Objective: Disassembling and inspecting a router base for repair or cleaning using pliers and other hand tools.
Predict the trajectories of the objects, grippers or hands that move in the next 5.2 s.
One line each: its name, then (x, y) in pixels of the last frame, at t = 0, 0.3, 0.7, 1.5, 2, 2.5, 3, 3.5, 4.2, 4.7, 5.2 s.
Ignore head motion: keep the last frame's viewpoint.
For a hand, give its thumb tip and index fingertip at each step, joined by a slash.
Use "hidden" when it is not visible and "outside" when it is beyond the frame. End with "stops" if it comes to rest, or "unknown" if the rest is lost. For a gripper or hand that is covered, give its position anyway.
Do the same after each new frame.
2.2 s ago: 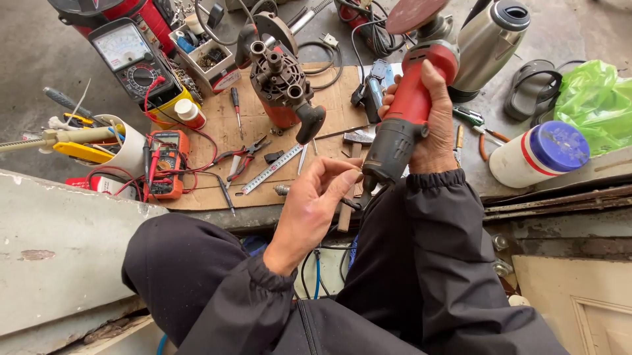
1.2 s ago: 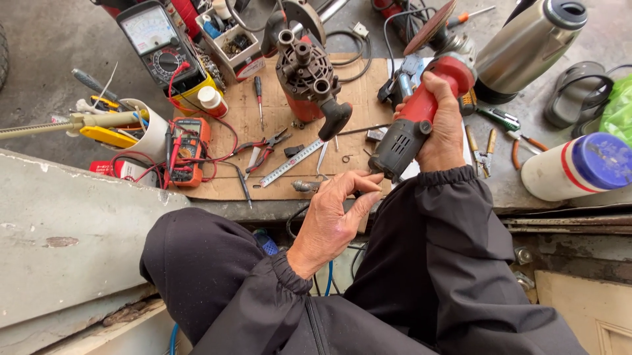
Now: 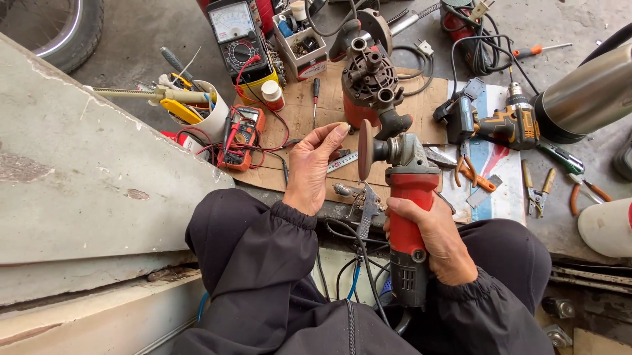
red angle grinder: (408, 209) (405, 209) (402, 209) (402, 208) (402, 209) (407, 209) (408, 209) (404, 211) (402, 212) (406, 211) (501, 165)
left hand: (346, 132)/(346, 129) (349, 130)/(346, 129) (349, 130)/(345, 129) (350, 129)/(347, 129) (349, 130)/(346, 131) (338, 130)/(339, 130) (337, 132)/(338, 132) (349, 134)/(345, 130) (352, 133)/(346, 130) (338, 137)/(338, 136) (438, 257)/(437, 248)
right hand: (400, 196)/(406, 191) (385, 199)/(395, 194) (382, 200)/(389, 194) (382, 200)/(388, 193) (381, 200)/(388, 191) (387, 197)/(395, 193) (387, 198)/(396, 194) (383, 201)/(390, 198) (380, 203)/(389, 199) (386, 204)/(394, 199) (504, 148)/(495, 147)

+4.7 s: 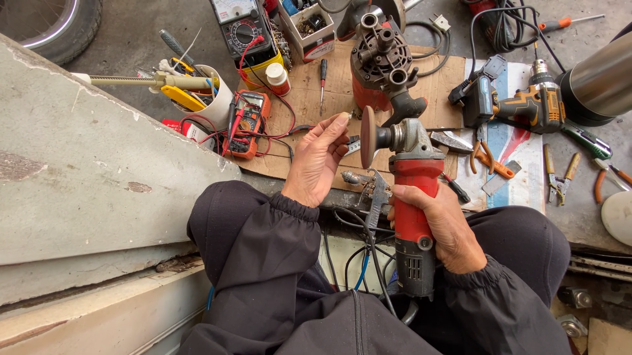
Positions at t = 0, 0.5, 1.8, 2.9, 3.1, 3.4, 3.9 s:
red angle grinder: (414, 197) (516, 149) (564, 157) (593, 158) outside (565, 170) (514, 185)
left hand: (343, 118)/(343, 117) (447, 247)/(446, 238) (483, 236)/(514, 192) (484, 222)/(508, 178) (442, 181)/(443, 134) (500, 174)/(526, 136) (487, 191)/(509, 161)
right hand: (393, 190)/(401, 184) (524, 131)/(514, 129) (604, 128)/(584, 131) (631, 122)/(597, 136) outside (601, 150)/(563, 150) (541, 172)/(507, 166)

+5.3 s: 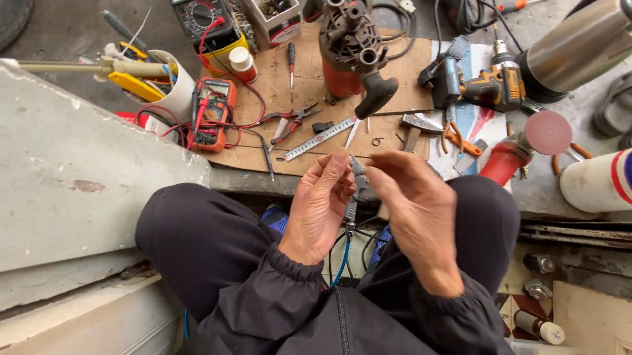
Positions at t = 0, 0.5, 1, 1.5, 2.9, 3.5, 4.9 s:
small metal pin: (349, 156) (338, 155) (341, 167) (350, 147) (340, 80) (350, 79) (363, 65)
left hand: (340, 155)/(341, 157) (333, 156)/(333, 161) (344, 167)/(338, 170) (345, 146)/(340, 153) (334, 73)/(338, 98) (348, 81)/(345, 70) (361, 66)/(362, 72)
right hand: (367, 175)/(375, 153) (338, 170)/(339, 157) (341, 177)/(333, 172) (346, 155)/(343, 151) (339, 86)/(339, 71) (359, 83)/(353, 88) (365, 68)/(365, 64)

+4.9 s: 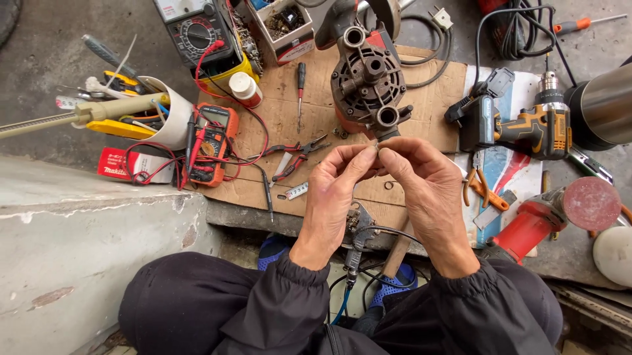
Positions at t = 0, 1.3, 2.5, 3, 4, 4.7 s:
small metal pin: (377, 146) (382, 158) (490, 290) (412, 291) (340, 179) (333, 151)
left hand: (375, 151)/(376, 149) (384, 169)/(380, 158) (486, 325)/(486, 296) (398, 304)/(406, 281) (340, 207)/(331, 174) (326, 171)/(327, 159)
right hand: (379, 154)/(380, 142) (392, 159)/(388, 153) (517, 291)/(491, 276) (434, 320)/(410, 297) (359, 171)/(353, 166) (349, 151)/(343, 143)

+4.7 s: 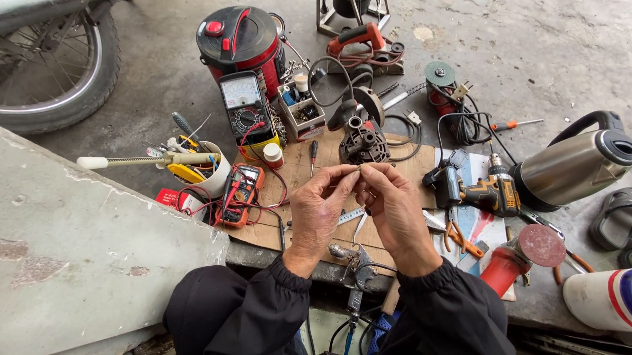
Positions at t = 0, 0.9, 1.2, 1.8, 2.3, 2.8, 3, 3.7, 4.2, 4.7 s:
left hand: (357, 176)/(357, 169) (357, 176)/(355, 176) (359, 176)/(358, 177) (364, 174)/(362, 174) (373, 181)/(363, 167) (372, 195)/(364, 173) (369, 199)/(361, 173) (362, 210)/(359, 176) (318, 153)/(320, 165) (336, 136)/(325, 124)
right hand: (367, 172)/(363, 168) (392, 187)/(399, 177) (390, 189)/(397, 178) (387, 191)/(394, 178) (385, 194)/(393, 180) (385, 198)/(394, 180) (382, 200)/(391, 181) (376, 200)/(388, 180) (427, 173)/(430, 145) (386, 116)/(389, 102)

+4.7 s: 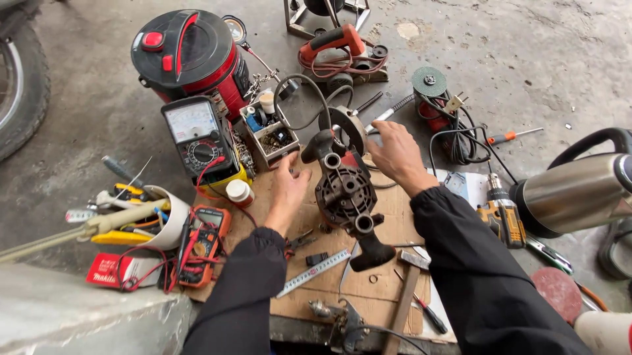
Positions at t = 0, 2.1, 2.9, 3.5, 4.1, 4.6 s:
router base with guide rods and springs: (348, 128) outside (518, 154) (435, 133) (463, 109) (499, 70)
left hand: (310, 171)/(297, 154) (327, 265)/(330, 244) (316, 250)/(319, 236) (320, 249)/(324, 236) (320, 244)/(324, 231) (337, 224)/(347, 220)
right hand: (369, 142)/(372, 124) outside outside/(607, 115) (541, 128)/(515, 107) (563, 118)/(546, 105) (563, 110)/(544, 92)

